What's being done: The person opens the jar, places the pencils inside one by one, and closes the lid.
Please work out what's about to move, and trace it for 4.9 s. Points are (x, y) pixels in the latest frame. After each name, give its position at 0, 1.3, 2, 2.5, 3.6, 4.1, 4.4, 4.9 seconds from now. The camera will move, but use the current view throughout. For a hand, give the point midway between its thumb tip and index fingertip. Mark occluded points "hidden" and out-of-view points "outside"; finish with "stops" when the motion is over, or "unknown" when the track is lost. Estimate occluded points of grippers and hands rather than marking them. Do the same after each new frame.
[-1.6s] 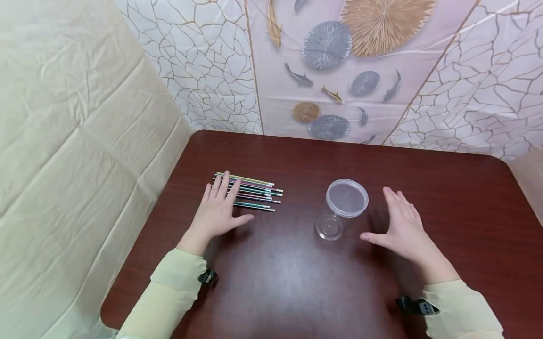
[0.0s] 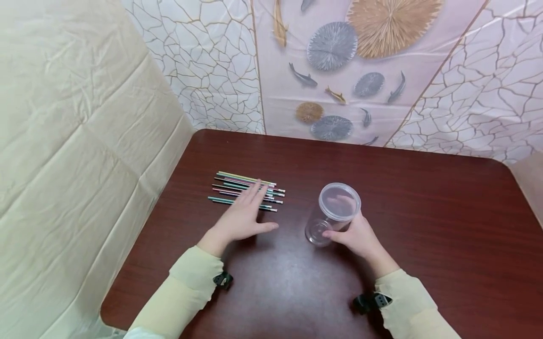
clear plastic jar: (329, 218) (328, 218) (334, 215) (334, 215) (334, 221) (337, 222) (336, 224) (336, 229)
round translucent lid: (339, 201) (336, 203) (345, 200) (345, 200) (352, 207) (358, 211) (360, 213) (364, 217)
left hand: (278, 204) (325, 216) (333, 215) (335, 215) (338, 218) (342, 220) (343, 222) (346, 228)
right hand: (334, 216) (333, 217) (339, 213) (340, 212) (356, 207) (358, 203) (356, 207) (356, 210)

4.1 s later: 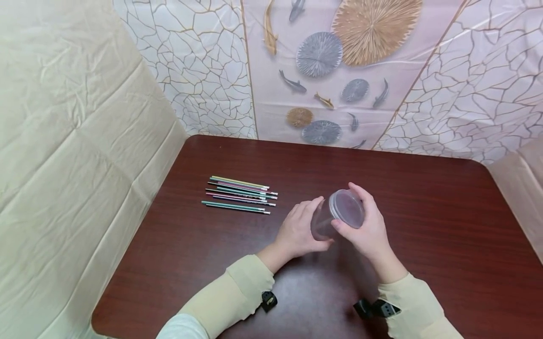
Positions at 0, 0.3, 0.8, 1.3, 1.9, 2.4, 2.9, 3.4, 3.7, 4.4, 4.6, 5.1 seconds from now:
clear plastic jar: (327, 221) (327, 223) (326, 228) (327, 243) (323, 225) (323, 220) (320, 217) stops
round translucent lid: (347, 209) (349, 211) (352, 214) (354, 219) (340, 207) (344, 206) (334, 200) (357, 203) (376, 208) (383, 217) (385, 217) (375, 217)
left hand: (333, 219) (334, 221) (336, 226) (337, 235) (330, 221) (330, 218) (326, 214) (329, 218) (327, 217) (326, 217) (325, 218) (323, 220)
right hand: (346, 202) (345, 205) (345, 208) (353, 212) (363, 195) (349, 201) (349, 206) (355, 201) (377, 206) (384, 215) (385, 215) (378, 215)

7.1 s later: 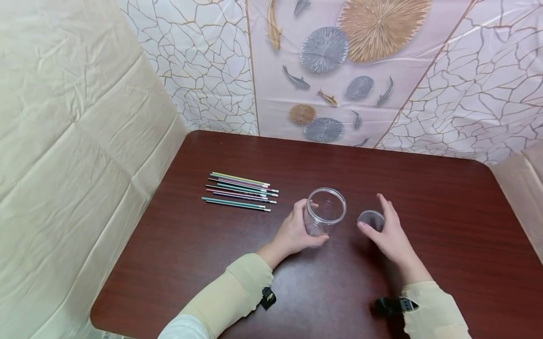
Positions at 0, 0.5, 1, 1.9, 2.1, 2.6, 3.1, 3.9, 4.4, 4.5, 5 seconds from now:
left hand: (324, 219) (323, 220) (322, 220) (320, 222) (319, 221) (306, 216) (285, 206) (246, 199) (227, 199) (225, 199) (218, 200)
right hand: (372, 208) (349, 206) (334, 209) (325, 213) stops

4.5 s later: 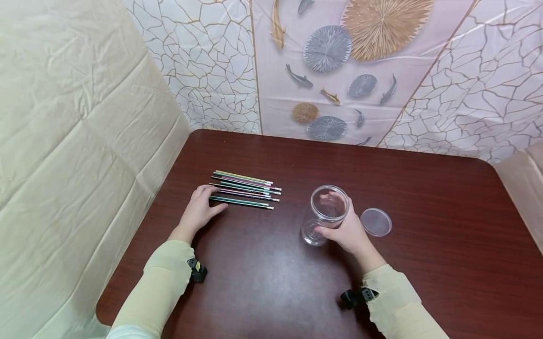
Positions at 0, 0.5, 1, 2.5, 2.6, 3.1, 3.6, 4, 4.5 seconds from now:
teal pencil: (238, 201) (238, 201) (237, 201) (238, 189) (240, 185) (257, 167) (296, 177) (318, 192) (330, 208)
left hand: (228, 197) (222, 198) (222, 202) (226, 180) (226, 176) (231, 155) (276, 158) (311, 174) (333, 196)

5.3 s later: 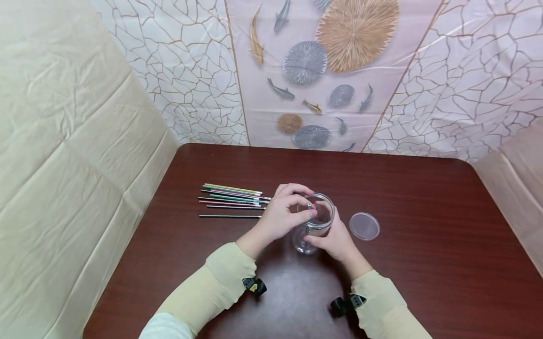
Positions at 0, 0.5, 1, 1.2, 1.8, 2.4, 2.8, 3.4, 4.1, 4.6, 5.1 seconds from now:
black striped pencil: (232, 216) (232, 216) (232, 216) (232, 216) (232, 216) (233, 216) (232, 218) (229, 201) (264, 193) (281, 198) (298, 206)
left hand: (319, 211) (315, 203) (275, 192) (258, 195) (218, 212) (217, 219) (216, 222) (215, 196) (237, 177) (262, 180) (288, 190)

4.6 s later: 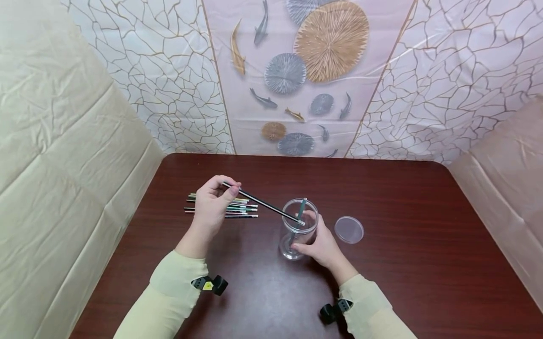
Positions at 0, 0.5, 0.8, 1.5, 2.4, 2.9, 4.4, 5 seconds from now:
black striped pencil: (263, 203) (281, 211) (286, 215) (289, 226) stops
dark blue striped pencil: (227, 217) (227, 217) (227, 217) (227, 217) (227, 217) (227, 217) (228, 216) (226, 202)
left hand: (244, 186) (271, 196) (284, 203) (296, 217) (270, 203) (225, 210) (213, 218) (214, 187)

